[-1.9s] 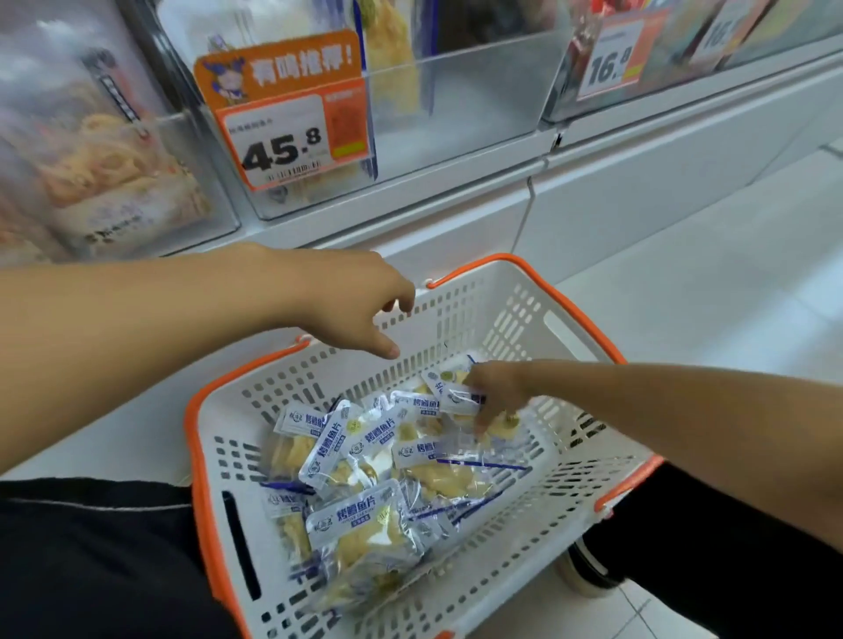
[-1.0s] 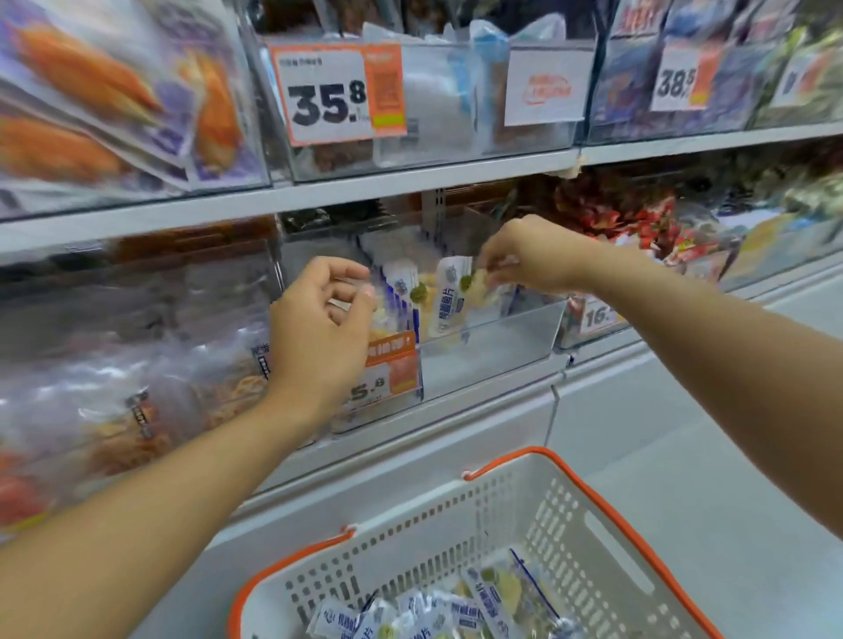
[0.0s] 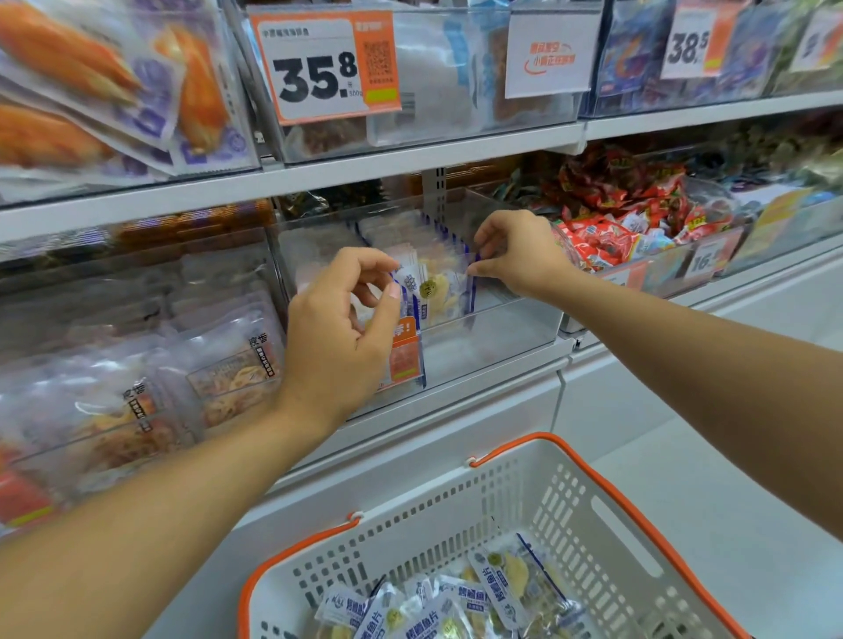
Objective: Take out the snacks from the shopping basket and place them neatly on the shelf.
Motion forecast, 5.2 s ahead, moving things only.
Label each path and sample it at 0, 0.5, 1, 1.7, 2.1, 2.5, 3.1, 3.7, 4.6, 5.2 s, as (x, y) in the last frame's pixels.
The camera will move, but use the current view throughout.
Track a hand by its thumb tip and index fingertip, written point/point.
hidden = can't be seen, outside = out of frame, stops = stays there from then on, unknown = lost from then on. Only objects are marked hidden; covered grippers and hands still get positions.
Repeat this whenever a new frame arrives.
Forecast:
white and blue fish snack packet: (511, 577) (511, 577) (511, 577) (519, 559) (509, 383) (474, 242) (440, 293) (439, 297) (441, 308) (441, 308)
white and blue fish snack packet: (467, 627) (467, 627) (467, 627) (467, 627) (467, 627) (467, 627) (467, 627) (467, 627) (475, 612) (504, 466)
left hand: (393, 281)/(396, 266) (448, 322)/(454, 304) (418, 576)/(422, 545) (426, 537)/(420, 502) (508, 414)/(505, 425) (391, 280)/(371, 252) (382, 307)/(381, 302) (387, 312)/(384, 303) (417, 559)/(419, 535) (483, 490)/(471, 468)
right hand: (469, 272)/(480, 248) (494, 283)/(503, 271) (529, 584)/(525, 550) (540, 542)/(546, 543) (545, 386)/(542, 376) (504, 233)/(504, 229) (456, 290)/(495, 295) (457, 287)/(484, 298) outside/(492, 570) (498, 423)/(509, 408)

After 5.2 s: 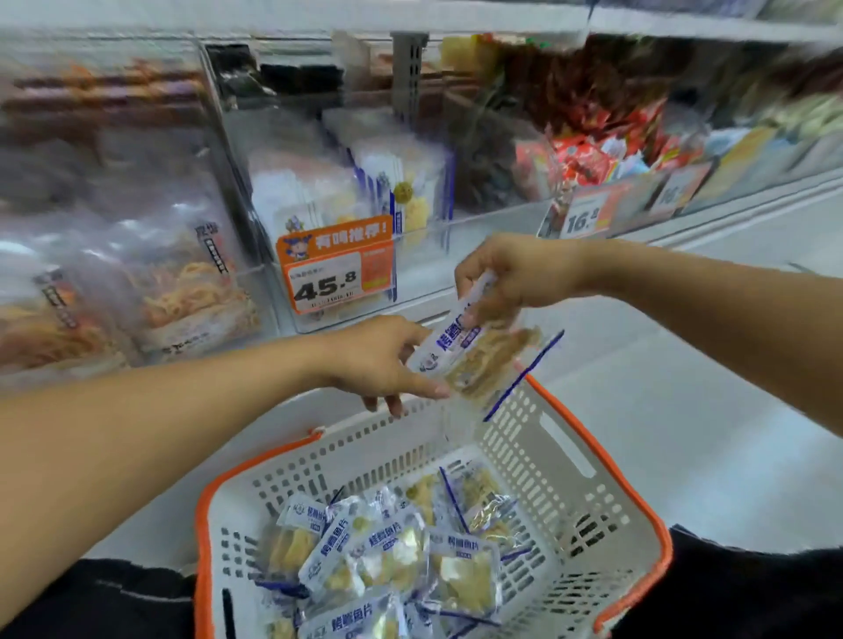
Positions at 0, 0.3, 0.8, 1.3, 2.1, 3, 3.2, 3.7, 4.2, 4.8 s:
white and blue fish snack packet: (485, 358) (488, 122) (433, 195) (425, 204) (424, 207) (424, 207) hidden hidden hidden hidden
white and blue fish snack packet: (464, 576) (464, 576) (464, 576) (464, 576) (464, 576) (498, 278) (467, 133) (430, 203) (426, 215) (427, 205)
left hand: (453, 390)/(439, 372) (435, 211)/(443, 215) (327, 180)/(333, 154) (345, 169)/(348, 151) (402, 462)/(404, 438) (455, 283)/(460, 276) (427, 189)/(425, 159) (340, 184)/(345, 159) (339, 180)/(348, 158) (452, 331)/(452, 320)
right hand: (470, 329)/(483, 313) (507, 152)/(495, 156) (443, 210)/(452, 196) (430, 207)/(462, 172) (485, 491)/(490, 456) (494, 271)/(480, 241) (496, 157)/(498, 150) (439, 191)/(440, 176) (431, 194)/(430, 174) (455, 173)/(483, 237)

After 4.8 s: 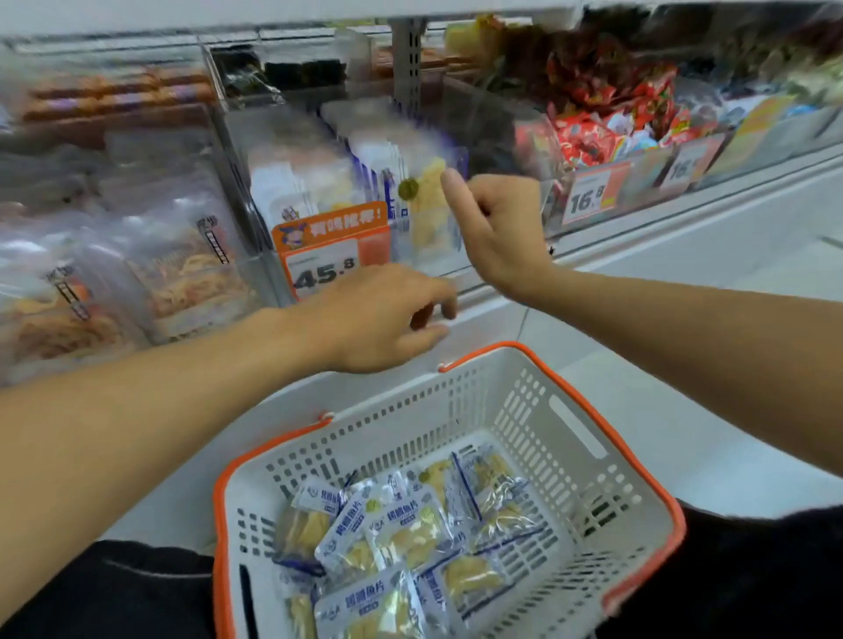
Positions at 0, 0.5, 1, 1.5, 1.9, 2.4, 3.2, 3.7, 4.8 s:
white and blue fish snack packet: (487, 474) (482, 478) (495, 466) (489, 249) (495, 106) (437, 220) (428, 214) (428, 214) hidden
white and blue fish snack packet: (408, 530) (408, 530) (408, 530) (408, 530) (408, 530) (408, 530) (408, 530) (416, 540) (436, 195)
left hand: (451, 324)/(452, 314) (396, 434)/(394, 421) (403, 436)/(409, 406) (499, 281)/(504, 272) (456, 197)/(446, 211) (393, 151)/(398, 148) (417, 420)/(411, 414) (401, 434)/(392, 423) (391, 180)/(382, 164)
right hand: (449, 168)/(479, 231) (495, 527)/(490, 464) (510, 430)/(493, 436) (496, 209)/(518, 201) (542, 123)/(551, 113) (425, 174)/(420, 171) (460, 431)/(476, 426) (428, 538)/(435, 507) (447, 181)/(458, 164)

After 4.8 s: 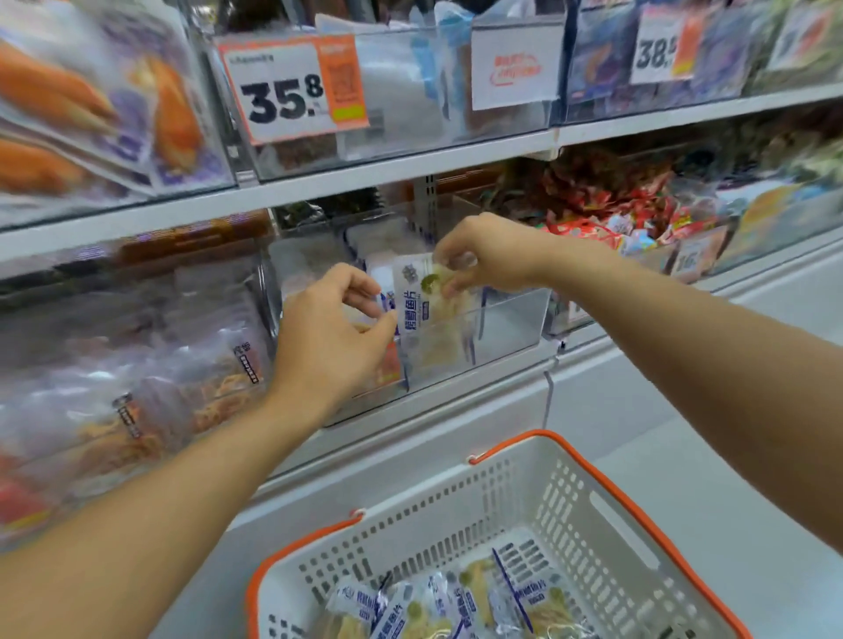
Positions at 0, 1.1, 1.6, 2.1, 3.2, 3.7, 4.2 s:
white and blue fish snack packet: (435, 310) (427, 328) (427, 328) hidden hidden hidden hidden
white and blue fish snack packet: (481, 584) (481, 584) (554, 542) (558, 241) (439, 325) stops
white and blue fish snack packet: (548, 609) (548, 609) (548, 609) (548, 609) (548, 609) (548, 609) (612, 562)
left hand: (389, 306)/(380, 295) (479, 514)/(471, 510) (491, 505)/(483, 501) (524, 287)/(485, 296) (418, 306)/(412, 305) (513, 297)/(506, 286) (543, 494)/(533, 481)
right hand: (444, 296)/(454, 280) (555, 573)/(544, 514) (545, 546)/(564, 543) (563, 240)/(550, 234) (446, 306)/(471, 324) (553, 316)/(552, 320) (627, 585)/(581, 502)

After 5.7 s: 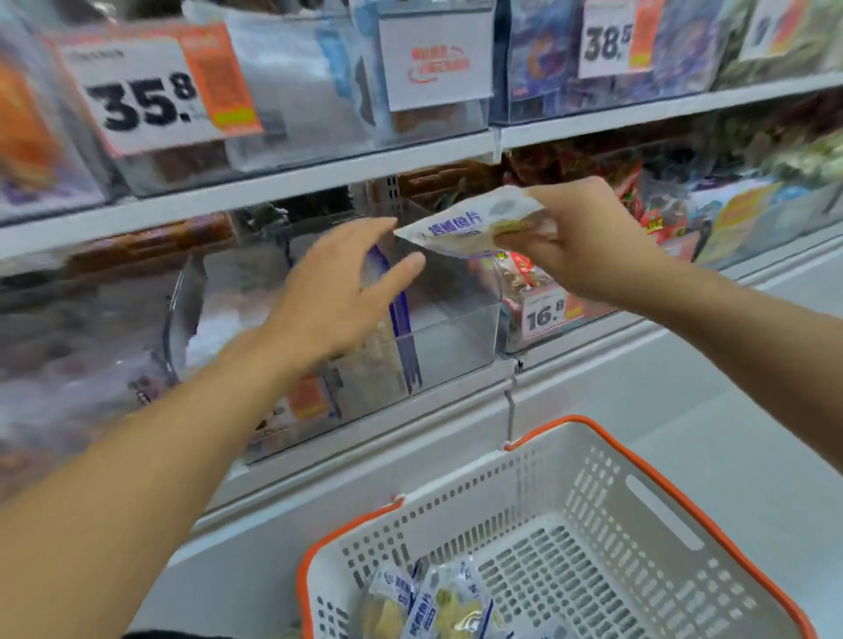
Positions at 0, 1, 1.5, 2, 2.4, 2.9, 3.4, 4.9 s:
white and blue fish snack packet: (477, 227) (382, 235) (376, 236) (383, 228) hidden hidden hidden hidden
white and blue fish snack packet: (450, 609) (450, 609) (450, 609) (450, 609) (450, 609) (443, 622) (476, 349) (372, 222)
left hand: (421, 259)/(398, 217) (377, 267)/(363, 248) (376, 267)/(363, 248) (377, 266)/(359, 249) (471, 454)/(460, 448) (439, 518)/(430, 498) (482, 367)/(467, 354) (382, 277)/(359, 276)
right hand: (497, 237)/(497, 232) (396, 228)/(386, 208) (391, 235)/(395, 213) (396, 235)/(394, 171) (463, 462)/(493, 472) (458, 605)/(480, 599) (520, 349)/(516, 325) (382, 223)/(372, 196)

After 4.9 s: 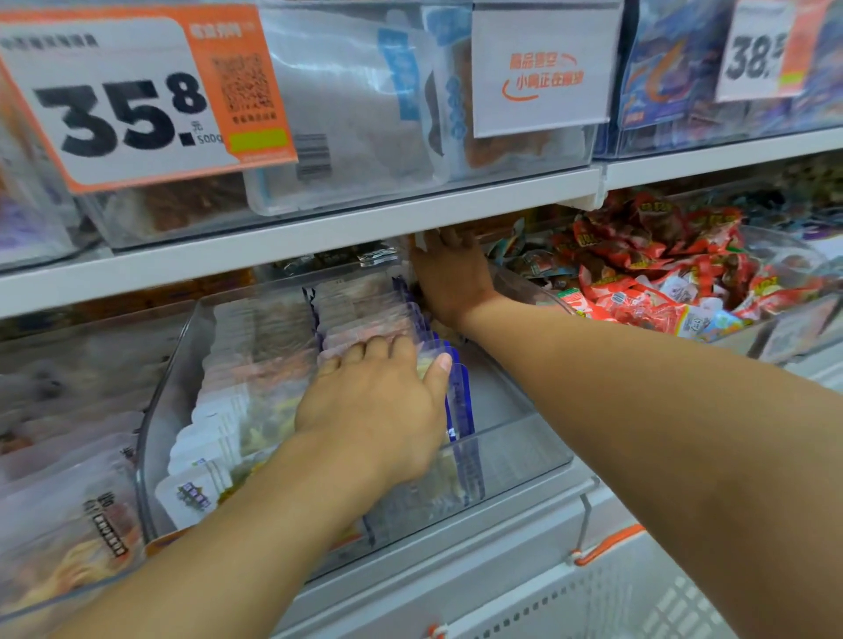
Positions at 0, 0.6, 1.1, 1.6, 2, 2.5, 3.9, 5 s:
white and blue fish snack packet: (419, 274) (449, 310) (449, 310) (449, 310) (449, 310) hidden hidden hidden
white and blue fish snack packet: outside outside outside outside (689, 444) (489, 334) (425, 317) hidden
left hand: (439, 353)/(404, 344) (461, 324)/(426, 325) outside outside/(518, 606) (572, 410)/(542, 367) (438, 379)/(407, 364) (546, 405)/(516, 389) outside/(624, 596)
right hand: (427, 273)/(415, 241) (473, 280)/(468, 258) outside outside (607, 364)/(624, 349) (486, 289)/(474, 276) (542, 385)/(567, 384) (645, 574)/(659, 574)

